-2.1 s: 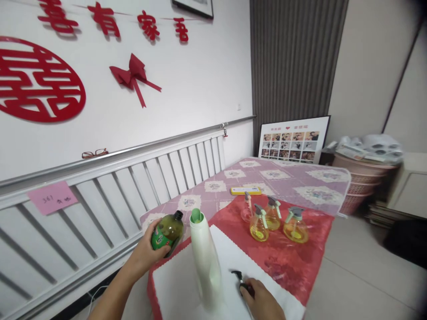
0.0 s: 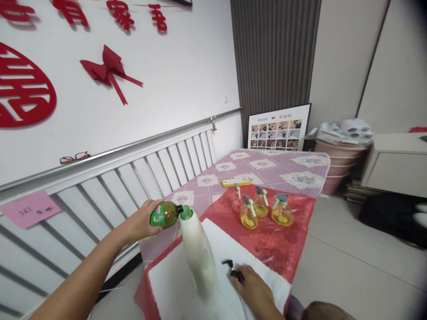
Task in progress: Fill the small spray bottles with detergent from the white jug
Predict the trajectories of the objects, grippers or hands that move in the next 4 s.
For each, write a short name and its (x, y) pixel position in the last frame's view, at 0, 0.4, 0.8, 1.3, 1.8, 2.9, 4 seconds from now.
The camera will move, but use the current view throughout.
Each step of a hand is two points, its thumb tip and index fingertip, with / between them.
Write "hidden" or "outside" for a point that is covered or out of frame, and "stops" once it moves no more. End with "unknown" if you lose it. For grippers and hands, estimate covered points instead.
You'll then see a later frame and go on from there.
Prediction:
dark green bottle: (164, 214) (165, 214) (165, 213) (167, 212) (167, 211) (170, 210) (175, 207)
left hand: (160, 227)/(166, 201) (161, 226)/(167, 200) (160, 226)/(168, 201) (161, 224)/(169, 201) (162, 223)/(170, 199) (168, 222)/(168, 204) (174, 218)/(174, 199)

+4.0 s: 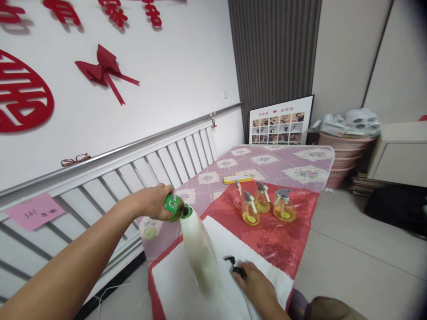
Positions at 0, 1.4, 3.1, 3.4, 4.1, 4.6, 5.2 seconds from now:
dark green bottle: (174, 206) (178, 201) (209, 318) (209, 314) (215, 315) (215, 312) (209, 308)
black pump head: (236, 267) (237, 267) (245, 230) (229, 264) (236, 283) (231, 278) (221, 272)
left hand: (172, 216)/(173, 198) (178, 206)/(181, 184) outside/(196, 291) outside/(198, 287) outside/(195, 294) outside/(194, 293) outside/(188, 291)
right hand: (238, 271)/(238, 270) (238, 271)/(238, 268) (223, 245)/(228, 232) (210, 276)/(209, 257) (210, 299)/(215, 282) (205, 300)/(209, 274) (205, 297)/(202, 279)

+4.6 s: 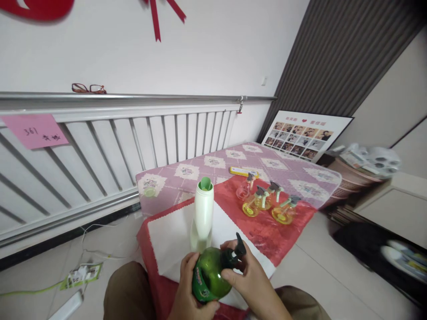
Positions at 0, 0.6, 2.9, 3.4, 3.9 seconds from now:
dark green bottle: (212, 274) (207, 269) (164, 215) stops
black pump head: (234, 254) (228, 247) (161, 199) stops
clear yellow spray bottle: (252, 206) (252, 206) (252, 206) (252, 206) (253, 242)
grey and green spray trigger head: (262, 193) (262, 193) (262, 193) (265, 196) (271, 216)
right hand: (222, 267)/(224, 247) (228, 266)/(217, 249) (267, 215)/(270, 210) (262, 198)/(264, 195) (277, 219)/(270, 229)

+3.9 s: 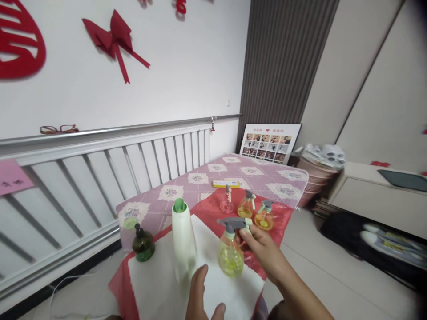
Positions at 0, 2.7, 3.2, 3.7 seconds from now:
clear yellow spray bottle: (230, 256) (190, 299) (171, 284) (157, 273)
grey and green spray trigger head: (235, 225) (198, 238) (222, 227) (253, 234)
right hand: (239, 227)/(237, 238) (201, 254)/(191, 244) (211, 238)/(211, 225) (239, 230)/(240, 229)

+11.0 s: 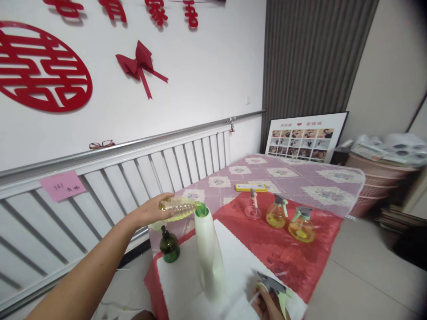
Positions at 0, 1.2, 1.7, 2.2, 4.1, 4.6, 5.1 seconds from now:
left hand: (174, 213)/(174, 194) (173, 211)/(174, 193) (173, 211)/(173, 193) (175, 210)/(173, 191) (178, 207)/(176, 191) (178, 207)/(176, 188) (180, 204)/(175, 183)

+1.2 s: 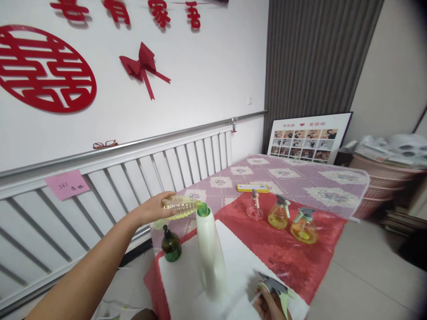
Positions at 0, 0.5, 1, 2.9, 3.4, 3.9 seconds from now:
left hand: (176, 210)/(176, 193) (176, 210)/(175, 193) (177, 210)/(175, 191) (180, 207)/(178, 191) (181, 207)/(178, 188) (182, 203)/(177, 182)

